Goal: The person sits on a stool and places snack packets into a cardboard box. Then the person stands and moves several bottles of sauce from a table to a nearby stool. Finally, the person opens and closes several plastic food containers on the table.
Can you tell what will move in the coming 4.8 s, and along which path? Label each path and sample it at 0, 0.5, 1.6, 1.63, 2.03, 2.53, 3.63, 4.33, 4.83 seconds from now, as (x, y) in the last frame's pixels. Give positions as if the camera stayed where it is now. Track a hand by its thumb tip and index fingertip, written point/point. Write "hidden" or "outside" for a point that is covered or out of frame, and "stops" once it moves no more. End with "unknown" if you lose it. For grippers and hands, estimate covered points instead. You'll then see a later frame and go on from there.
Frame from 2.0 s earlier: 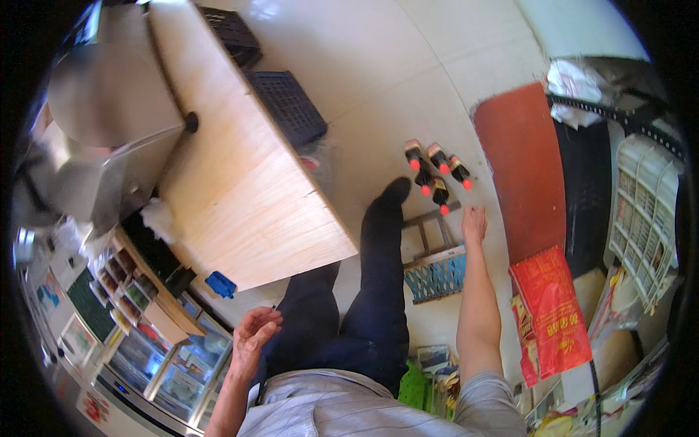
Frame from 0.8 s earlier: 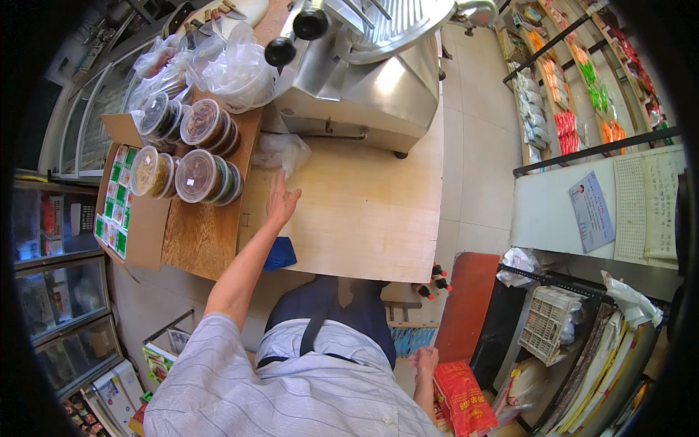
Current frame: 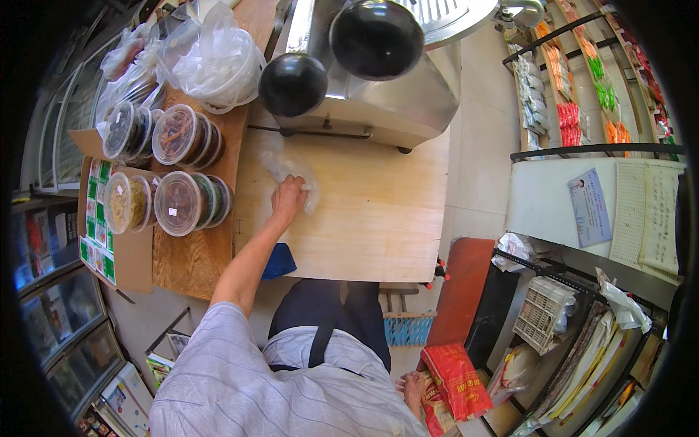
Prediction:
crumpled clear plastic bag: (293, 177) (258, 189) (391, 221) (378, 217) (269, 186) (265, 165) (258, 176) stops
folded blue cloth: (278, 261) (278, 261) (278, 261) (278, 261) (278, 261) (278, 261) (268, 266) (265, 273) (249, 277)
left hand: (302, 193)/(301, 184) (258, 201)/(254, 195) (377, 221)/(382, 212) (361, 217)/(365, 206) (273, 178)/(270, 178) (291, 183)/(284, 178) (279, 279)/(270, 265) (254, 271)/(249, 257) (250, 305)/(245, 294)
right hand: (406, 376)/(411, 372) (404, 370)/(406, 364) (421, 359)/(422, 355) (423, 357)/(424, 353) (426, 346)/(426, 342) (420, 343)/(423, 338) (419, 336)/(420, 334) (404, 332)/(406, 329) (357, 277)/(362, 263)

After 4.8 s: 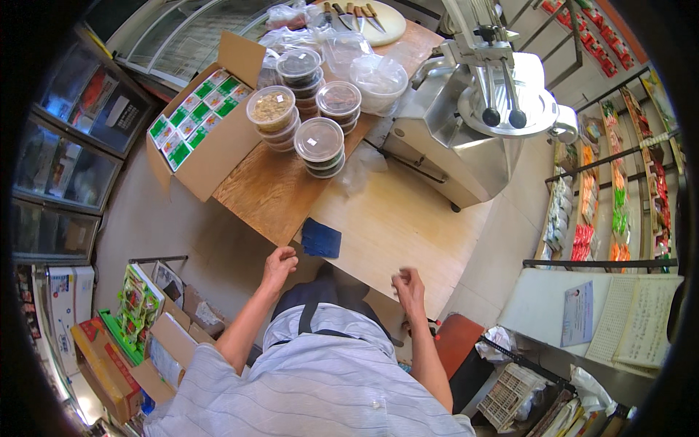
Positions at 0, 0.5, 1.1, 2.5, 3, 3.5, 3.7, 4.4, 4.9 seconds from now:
lidded tub of brown pickles: (319, 141) (319, 141) (329, 147) (404, 232) (421, 258) (385, 243) (404, 232) (425, 284) (416, 276)
lidded tub of green seaweed: (324, 164) (324, 164) (320, 168) (360, 222) (375, 257) (340, 239) (342, 236) (304, 231) (294, 232)
left hand: (296, 258)/(294, 250) (275, 254)/(276, 248) (294, 162)/(302, 161) (343, 249)/(355, 187) (362, 292)/(372, 219) (317, 265)/(354, 204) (294, 247)/(343, 203) (272, 194)/(304, 200) (268, 193)/(296, 193)
right hand: (394, 277)/(400, 271) (326, 175)/(344, 141) (340, 144)/(349, 148) (440, 229)/(422, 220) (462, 255)/(453, 235) (345, 298)/(425, 233) (404, 283)/(448, 233) (432, 324)/(456, 288) (423, 317)/(444, 278)

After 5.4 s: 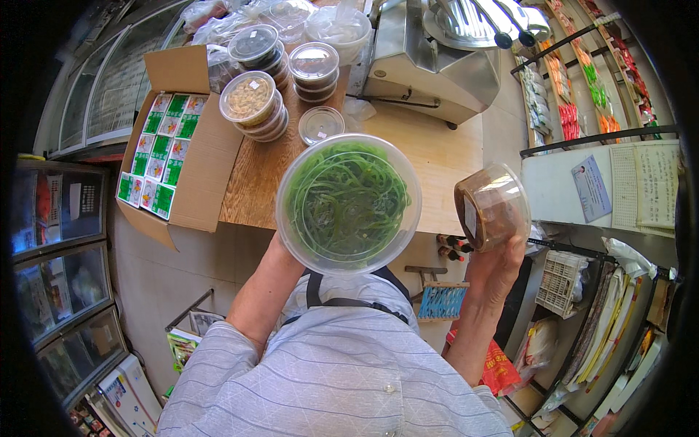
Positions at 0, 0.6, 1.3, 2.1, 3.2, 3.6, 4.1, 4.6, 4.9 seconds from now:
lidded tub of brown pickles: (493, 206) (504, 197) (435, 183) (475, 168) (368, 191) (404, 178) (437, 161) (446, 151) (445, 162)
lidded tub of green seaweed: (348, 204) (387, 196) (366, 199) (422, 179) (332, 185) (375, 178) (415, 165) (425, 167) (430, 167)
left hand: (306, 185)/(333, 172) (337, 210)/(384, 164) (354, 207)/(401, 164) (392, 175)/(418, 148) (324, 172)/(357, 172) (368, 170)/(376, 172) (413, 158)/(411, 161) (443, 157)/(428, 155) (405, 167)/(400, 162)
right hand: (519, 241)/(507, 199) (519, 251)/(524, 189) (399, 238)/(505, 163) (504, 210)/(504, 159) (389, 198)/(386, 186) (416, 185)/(414, 179) (441, 171)/(440, 172) (450, 164)/(450, 165) (449, 170)/(449, 174)

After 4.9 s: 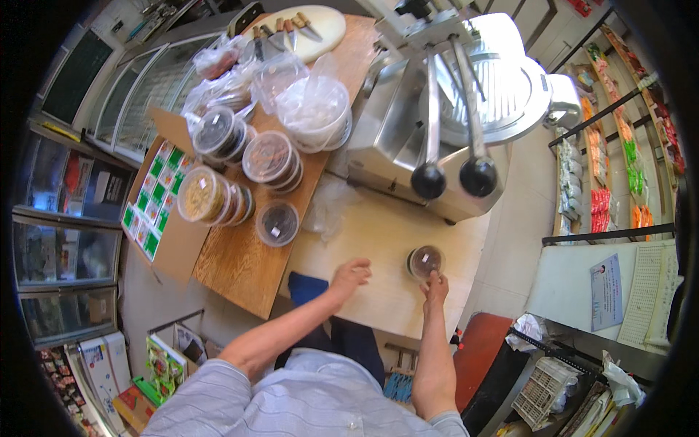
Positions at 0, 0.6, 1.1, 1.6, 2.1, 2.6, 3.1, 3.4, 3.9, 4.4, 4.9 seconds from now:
lidded tub of dark pickles: (277, 223) (277, 223) (283, 225) (379, 236) (396, 235) stops
lidded tub of reddish pickled strips: (269, 157) (269, 157) (269, 157) (269, 157) (269, 157) (264, 157) (255, 184) (221, 260) (194, 312) (163, 332) (165, 340)
left hand: (366, 271)/(366, 263) (262, 280)/(263, 273) (217, 307)/(219, 303) (212, 315)/(214, 311) (220, 343)/(220, 339) (227, 348)/(228, 344) (215, 322)/(218, 314) (214, 296)/(224, 250) (193, 326)/(224, 268) (168, 329)/(218, 279) (170, 335)/(225, 282)
right hand: (432, 270)/(434, 271) (311, 243)/(313, 244) (302, 234)/(309, 235) (386, 245)/(387, 246) (377, 239)/(375, 238) (290, 154)/(303, 155) (298, 172)/(296, 180) (279, 237)/(279, 239) (274, 302)/(270, 292) (238, 350)/(250, 320) (215, 364)/(248, 336)

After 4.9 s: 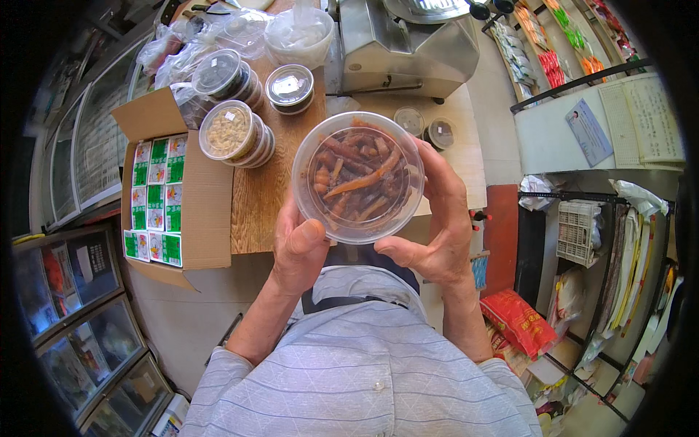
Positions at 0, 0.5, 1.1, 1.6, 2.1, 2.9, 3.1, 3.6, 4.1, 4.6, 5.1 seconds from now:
lidded tub of reddish pickled strips: (357, 177) (347, 177) (347, 175) (355, 179) (370, 181) (439, 160) (447, 141) (447, 128) stops
left hand: (315, 225)/(326, 161) (312, 228)/(324, 157) (319, 222)/(322, 159) (329, 217)/(322, 159) (352, 216)/(346, 171) (354, 183)/(356, 169) (349, 178)/(350, 167) (333, 181)/(330, 173) (326, 159)/(323, 156) (281, 102)/(278, 113) (284, 109)/(284, 117)
right hand: (373, 244)/(425, 145) (364, 245)/(423, 147) (353, 244)/(415, 146) (349, 234)/(399, 137) (372, 227)/(429, 136) (430, 168)/(456, 148) (437, 147)/(464, 134) (435, 134)/(462, 119) (434, 144)/(459, 123) (440, 199)/(446, 188) (418, 209)/(419, 201)

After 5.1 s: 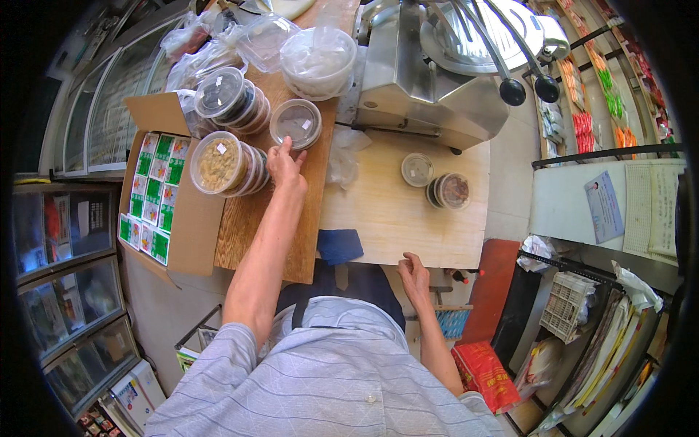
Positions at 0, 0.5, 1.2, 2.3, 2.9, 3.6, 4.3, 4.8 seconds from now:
lidded tub of olive-brown pickles: (295, 123) (302, 177) (332, 190) (413, 227) (418, 257) (425, 260) (396, 156) (389, 152)
lidded tub of dark red pickles: (306, 143) (304, 164) (301, 194) (342, 212) (373, 212) (381, 157) stops
left hand: (287, 136)/(286, 145) (293, 194)/(294, 202) (293, 209)/(293, 206) (311, 222)/(311, 195) (358, 214)/(352, 202) (374, 164)/(364, 154) (361, 215)/(359, 210) (309, 267)/(310, 263)
right hand: (402, 264)/(406, 255) (352, 211)/(355, 199) (357, 199)/(355, 193) (431, 245)/(428, 238) (432, 273)/(430, 272) (440, 274)/(440, 268) (413, 169)/(412, 168) (403, 159)/(404, 158)

